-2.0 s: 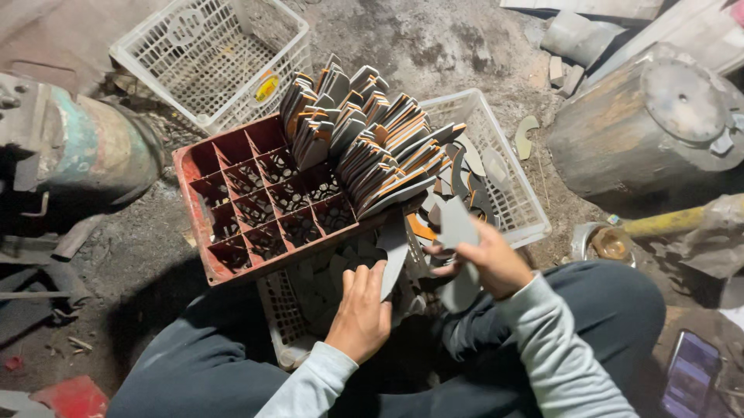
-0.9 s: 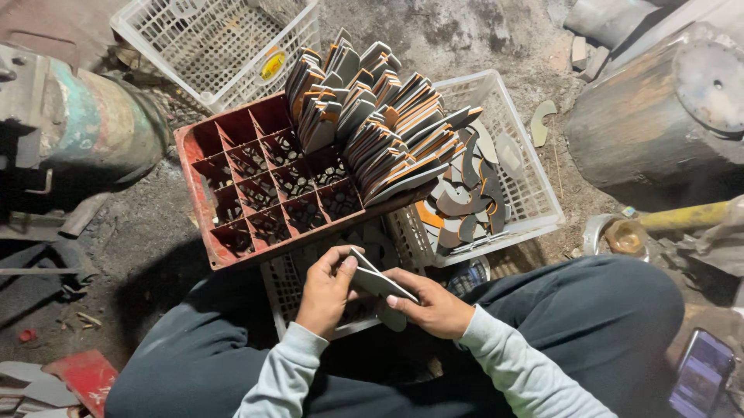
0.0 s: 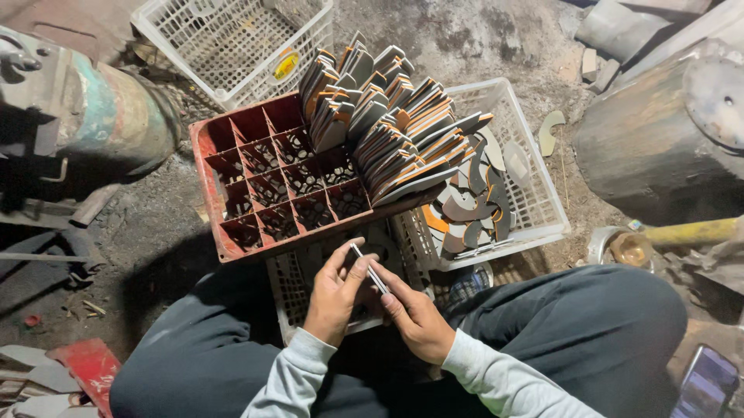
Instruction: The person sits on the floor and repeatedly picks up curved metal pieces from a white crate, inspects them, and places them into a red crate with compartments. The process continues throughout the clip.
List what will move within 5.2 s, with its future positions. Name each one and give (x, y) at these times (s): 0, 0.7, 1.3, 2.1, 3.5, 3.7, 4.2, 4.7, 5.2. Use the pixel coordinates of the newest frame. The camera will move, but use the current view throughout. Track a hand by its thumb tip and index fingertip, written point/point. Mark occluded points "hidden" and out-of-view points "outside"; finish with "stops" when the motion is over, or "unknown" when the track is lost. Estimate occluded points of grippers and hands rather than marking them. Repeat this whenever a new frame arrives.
stack of grey curved metal pieces: (371, 272) (336, 280) hidden hidden (354, 282) (353, 286) (350, 264) (333, 266) (332, 248)
dark curved metal piece with orange edge: hidden hidden hidden hidden hidden hidden (531, 128) (360, 253) (337, 247)
white crate of loose metal pieces: (491, 174) (491, 174) (471, 184) (464, 179) (473, 174) stops
left hand: (363, 260)/(363, 241) (317, 257)/(321, 237) (283, 274)/(267, 271) (285, 265)/(276, 258) (339, 253)/(338, 250) (336, 256)/(336, 251) (321, 235)/(321, 234) (312, 244)/(315, 230) (310, 240)/(314, 219)
right hand: (384, 298)/(374, 262) (364, 316)/(345, 279) (508, 182)/(531, 174) (512, 164)/(526, 157) (444, 219)/(451, 193) (442, 201)/(456, 178) (517, 186)/(524, 182) (375, 271)/(365, 252) (354, 278)/(342, 247)

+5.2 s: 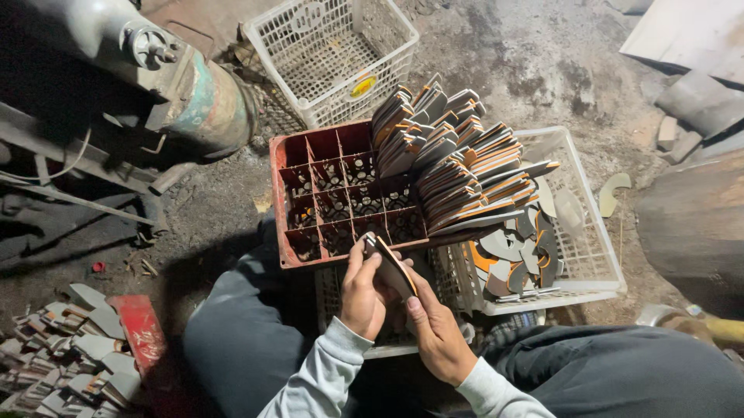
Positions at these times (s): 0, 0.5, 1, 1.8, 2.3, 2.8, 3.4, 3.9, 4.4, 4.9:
stack of grey curved metal pieces: (392, 267) (395, 226) (201, 280) hidden hidden (164, 369) (409, 229) (415, 228) (421, 212) (405, 157)
left hand: (373, 256)/(377, 236) (368, 200)/(378, 178) (154, 229)/(193, 199) (184, 203)/(170, 200) (123, 221)/(103, 211) (123, 343)/(113, 292) (387, 189)/(395, 175) (406, 195)/(409, 177) (414, 222)/(405, 203) (375, 170)/(394, 143)
right hand: (410, 301)/(401, 268) (425, 275)/(407, 228) (562, 249)/(590, 184) (598, 75)/(615, 37) (634, 92)/(652, 58) unknown

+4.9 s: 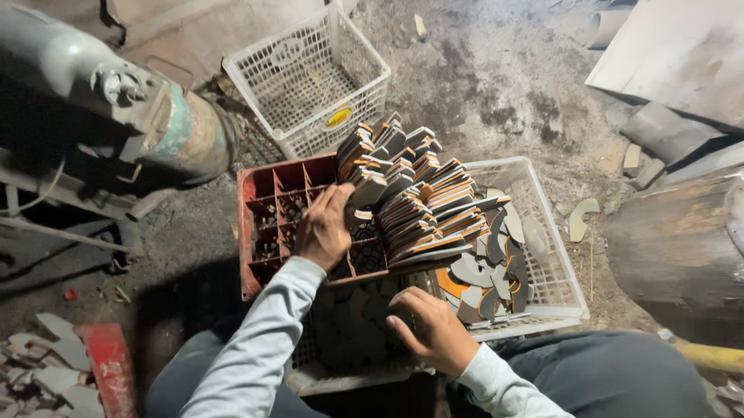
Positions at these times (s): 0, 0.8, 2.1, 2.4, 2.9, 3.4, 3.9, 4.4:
stack of grey curved metal pieces: (362, 200) (380, 191) (366, 207) stops
light grey curved metal piece: hidden hidden hidden hidden (456, 329) (400, 285) (364, 308) (370, 310)
left hand: (334, 211)/(350, 186) (353, 212)/(359, 203) (391, 311)/(385, 295) (431, 327)/(421, 290) (438, 356)/(441, 343) (384, 278)/(375, 251) (345, 271)/(350, 252) (360, 275)/(369, 259)
right hand: (393, 324)/(396, 309) (403, 316)/(403, 306) (457, 285)/(469, 260) (474, 263)/(496, 247) (466, 327)/(474, 297) (436, 337)/(422, 303) (422, 335)/(408, 312) (461, 311)/(478, 281)

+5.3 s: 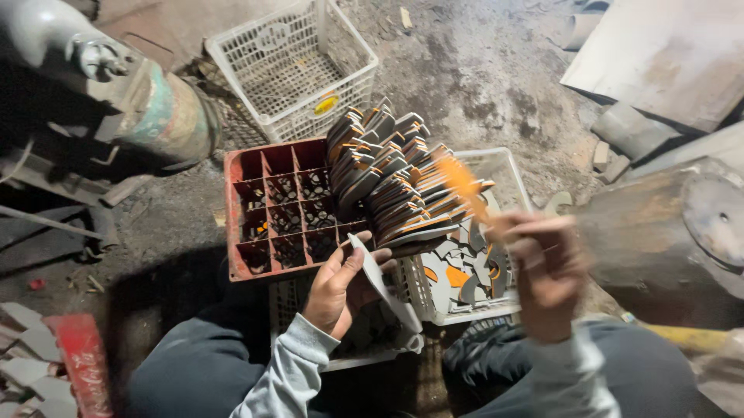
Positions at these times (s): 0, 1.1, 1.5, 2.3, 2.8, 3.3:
light grey curved metal piece: (381, 282) (364, 298) (362, 308) (373, 296) (368, 288) (360, 288)
orange curved metal piece: (467, 192) (366, 287) (367, 299) (375, 292) (370, 287) (362, 286)
grey curved metal piece: hidden hidden hidden (396, 256) (373, 282) (366, 283)
left hand: (355, 250)/(369, 238) (337, 253)/(348, 235) (345, 257)/(362, 242) (360, 260)/(362, 238) (357, 260)/(361, 238) (346, 254)/(354, 237)
right hand: (517, 246)/(520, 236) (449, 271)/(458, 267) (447, 278)/(460, 263) (417, 288)/(413, 273) (381, 316)/(371, 278) (377, 338)/(366, 282)

